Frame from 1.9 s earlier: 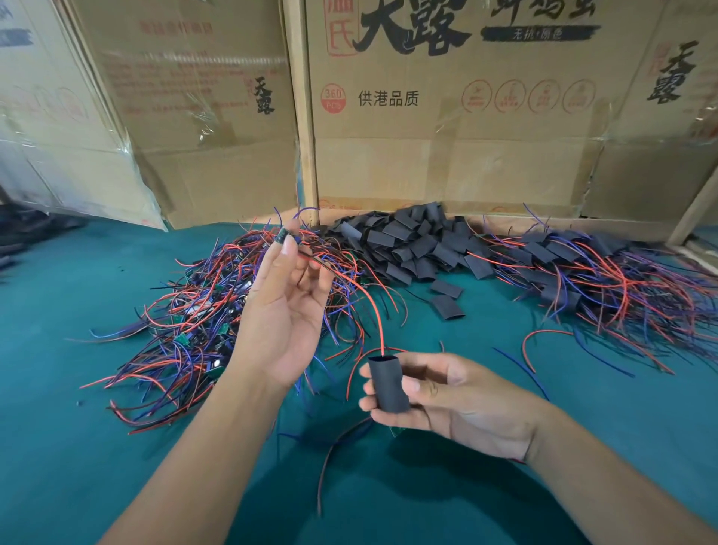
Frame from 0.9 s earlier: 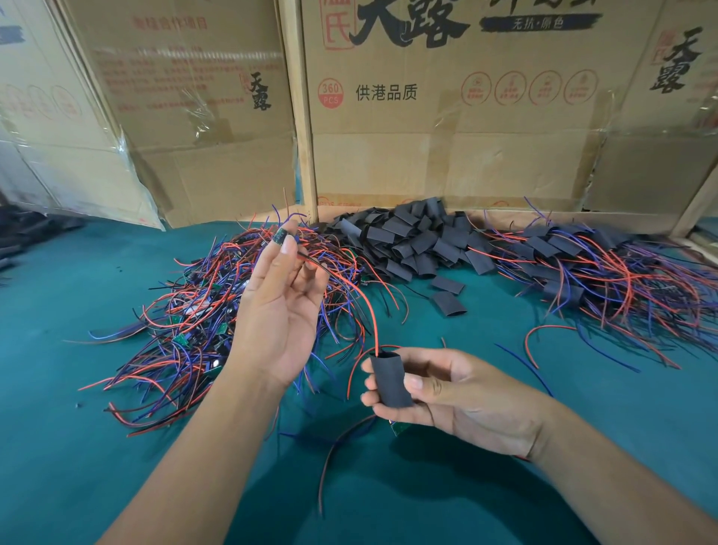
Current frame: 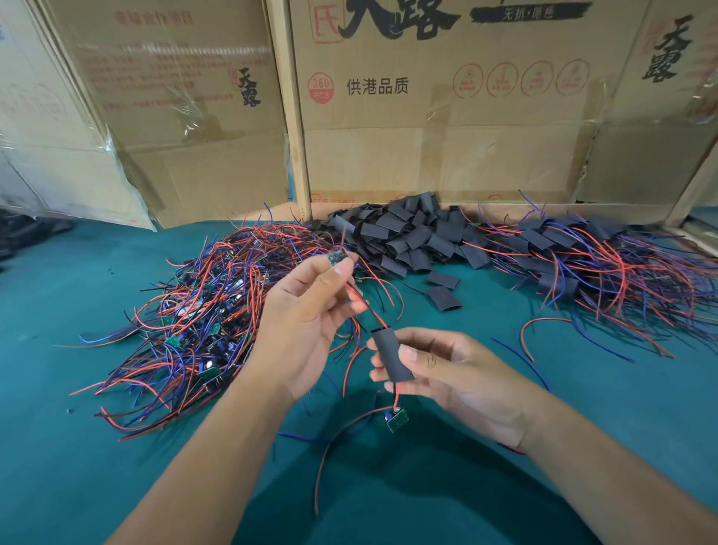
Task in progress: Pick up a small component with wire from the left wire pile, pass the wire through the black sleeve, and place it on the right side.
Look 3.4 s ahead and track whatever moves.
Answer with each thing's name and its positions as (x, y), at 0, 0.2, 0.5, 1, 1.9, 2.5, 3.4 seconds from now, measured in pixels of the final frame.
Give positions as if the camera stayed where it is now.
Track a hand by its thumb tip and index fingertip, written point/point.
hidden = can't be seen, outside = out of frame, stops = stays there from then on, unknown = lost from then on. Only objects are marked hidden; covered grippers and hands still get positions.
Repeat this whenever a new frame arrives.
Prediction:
small circuit board with wires: (337, 257) (364, 274) (386, 290) (395, 308) (402, 316) (402, 330) (416, 340)
black sleeve: (393, 354) (401, 339) (413, 318) (426, 318) (424, 319) (415, 330) (430, 338)
left hand: (349, 270)/(342, 279) (379, 289)/(361, 291) (399, 302)/(381, 310) (387, 300)/(387, 302) (401, 314)/(392, 318) (397, 330)/(400, 337) (412, 345)/(405, 339)
right hand: (399, 349)/(374, 344) (406, 340)/(387, 331) (405, 334)/(400, 309) (415, 332)/(417, 298) (414, 331)/(416, 299) (408, 341)/(407, 309) (417, 337)/(424, 339)

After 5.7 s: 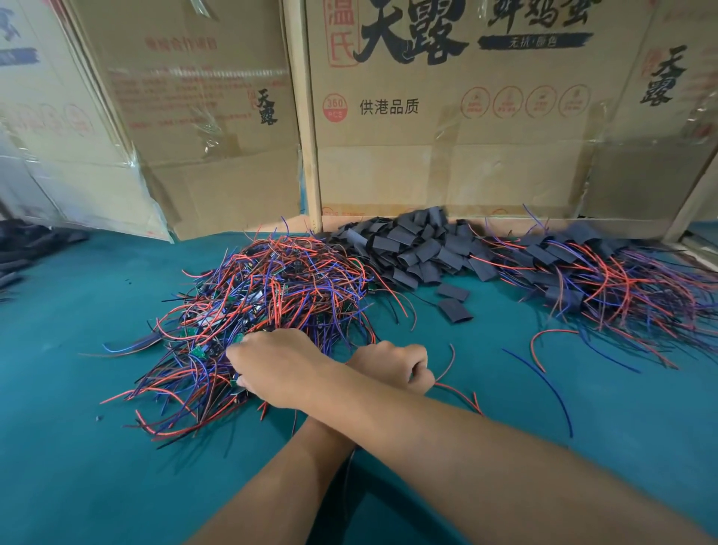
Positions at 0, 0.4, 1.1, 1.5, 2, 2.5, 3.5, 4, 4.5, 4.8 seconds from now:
small circuit board with wires: hidden hidden (276, 288) (450, 259) (459, 289) (427, 315) (371, 296) (356, 297) stops
right hand: (245, 363)/(251, 364) (251, 363)/(258, 362) (271, 291)/(284, 295) (451, 260)/(448, 267) (452, 302)/(471, 296) (447, 325)/(454, 314) (450, 318)/(450, 335) (410, 261)/(426, 261) (413, 252)/(420, 254) (447, 252)/(441, 259)

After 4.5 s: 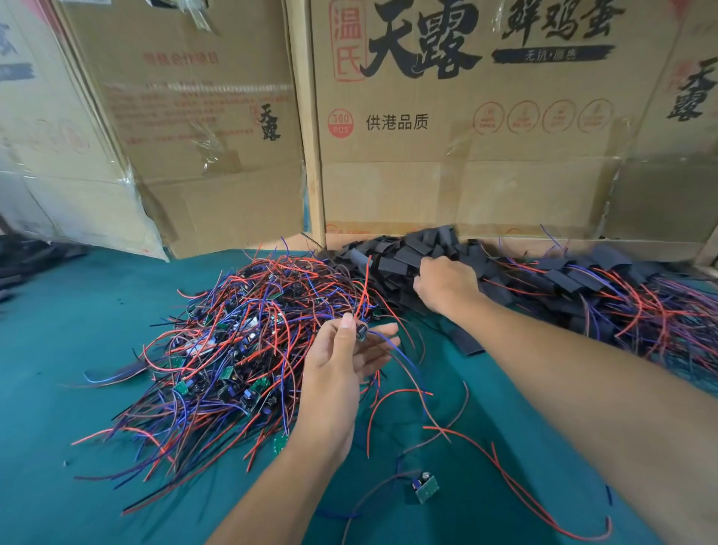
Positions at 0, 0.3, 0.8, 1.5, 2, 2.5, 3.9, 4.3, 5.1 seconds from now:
small circuit board with wires: (360, 331) (355, 331) (347, 330) (347, 326) (355, 326) (362, 328) (371, 329) (385, 337) (426, 387)
black sleeve: hidden (451, 286) (488, 404) (488, 409) (484, 383) (480, 411) (475, 422) (496, 456) (511, 432)
left hand: (345, 318)/(366, 330) (341, 317)/(356, 331) (330, 313)/(344, 333) (332, 310)/(345, 324) (339, 309)/(350, 328) (349, 313)/(382, 322) (365, 319)/(367, 326) (375, 327)/(374, 330) (478, 415)/(462, 410)
right hand: (422, 275)/(429, 277) (460, 279)/(454, 286) (478, 406)/(475, 387) (466, 408)/(486, 404) (486, 386)/(468, 364) (474, 391)/(452, 407) (469, 407)/(433, 400) (435, 440)/(431, 446) (471, 446)/(493, 484)

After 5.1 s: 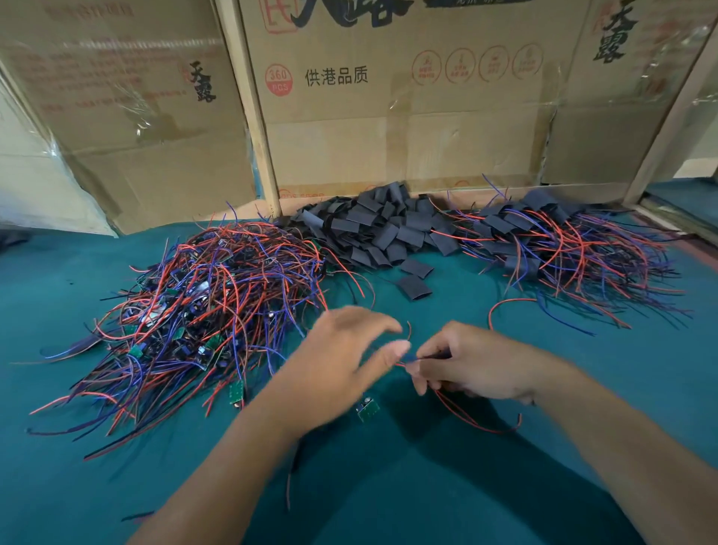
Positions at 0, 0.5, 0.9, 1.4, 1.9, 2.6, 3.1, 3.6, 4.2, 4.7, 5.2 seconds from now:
small circuit board with wires: (362, 322) (387, 346) (378, 331) (379, 338) (377, 334) (346, 348) (327, 357) (345, 348) (349, 345) (359, 350) (378, 347)
black sleeve: (439, 354) (448, 345) (443, 338) (442, 338) (441, 339) (426, 344) (428, 338) (438, 345) (438, 313) (433, 336) (404, 348)
left hand: (404, 339)/(396, 340) (394, 336)/(395, 360) (381, 320)/(387, 340) (390, 331)/(388, 351) (387, 328)/(386, 348) (396, 343)/(398, 344) (339, 362)/(344, 347) (356, 358)/(356, 341) (362, 355)/(358, 338) (373, 363)/(369, 348) (385, 360)/(381, 341)
right hand: (405, 369)/(422, 396) (425, 320)/(414, 348) (429, 329)/(403, 334) (431, 331)/(406, 331) (427, 333)/(403, 332) (405, 322)/(410, 338) (413, 311)/(406, 337) (421, 328)/(422, 333) (428, 326)/(418, 309) (426, 325)/(415, 328) (407, 339)/(401, 338)

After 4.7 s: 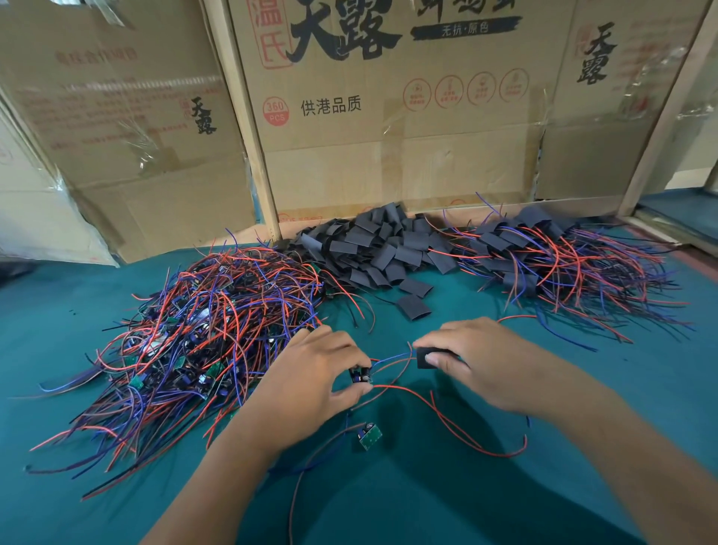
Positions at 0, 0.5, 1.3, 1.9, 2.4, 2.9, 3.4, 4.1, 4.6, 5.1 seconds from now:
small circuit board with wires: (360, 374) (378, 371) (382, 364) (390, 354) (391, 357) (393, 360) (400, 369) (391, 348) (393, 360) (426, 294)
black sleeve: (433, 357) (405, 371) (408, 363) (407, 353) (403, 355) (403, 358) (406, 368) (391, 348) (393, 360) (426, 294)
left hand: (374, 387)/(370, 371) (385, 384)/(382, 364) (385, 370)/(384, 362) (386, 358)/(375, 357) (388, 362)/(385, 366) (388, 368)/(390, 367) (395, 372)/(396, 373) (390, 346)/(379, 355) (398, 363)/(391, 356) (389, 351)/(380, 359)
right hand: (426, 347)/(415, 350) (407, 361)/(401, 361) (401, 379)/(397, 364) (403, 370)/(395, 351) (396, 373)/(390, 355) (396, 370)/(387, 348) (403, 371)/(404, 373) (415, 348)/(412, 354) (400, 355)/(407, 365) (435, 297)/(438, 308)

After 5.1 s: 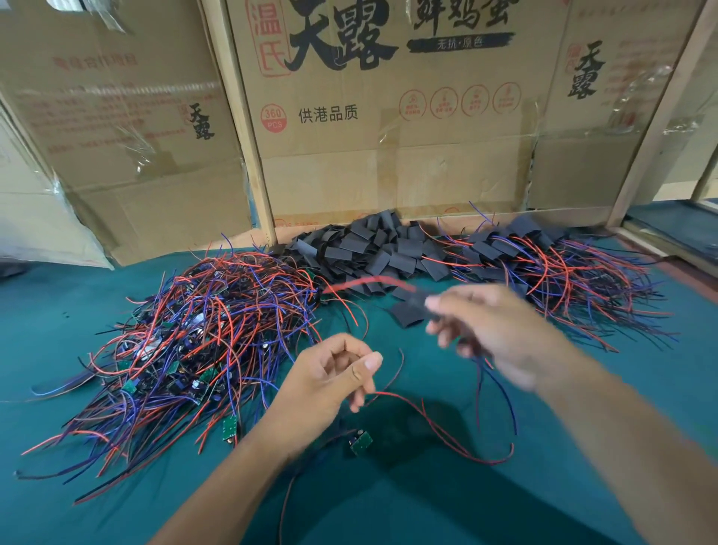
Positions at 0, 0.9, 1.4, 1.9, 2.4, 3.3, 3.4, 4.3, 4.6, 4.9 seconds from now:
small circuit board with wires: (230, 428) (230, 428) (230, 428) (261, 337) (373, 317) (327, 326) (325, 324) (314, 317) (305, 314) (333, 328)
black sleeve: hidden hidden hidden hidden hidden hidden hidden (366, 276) (367, 275) (371, 350)
left hand: (380, 358)/(372, 366) (388, 389)/(362, 392) unknown
right hand: (426, 305)/(429, 316) (371, 264)/(378, 267) (193, 424)/(256, 398) (235, 334)/(268, 348) (377, 308)/(356, 318) (445, 294)/(441, 302) (422, 292)/(418, 301) (352, 289)/(357, 279) (367, 272)/(372, 276) (366, 353)/(373, 353)

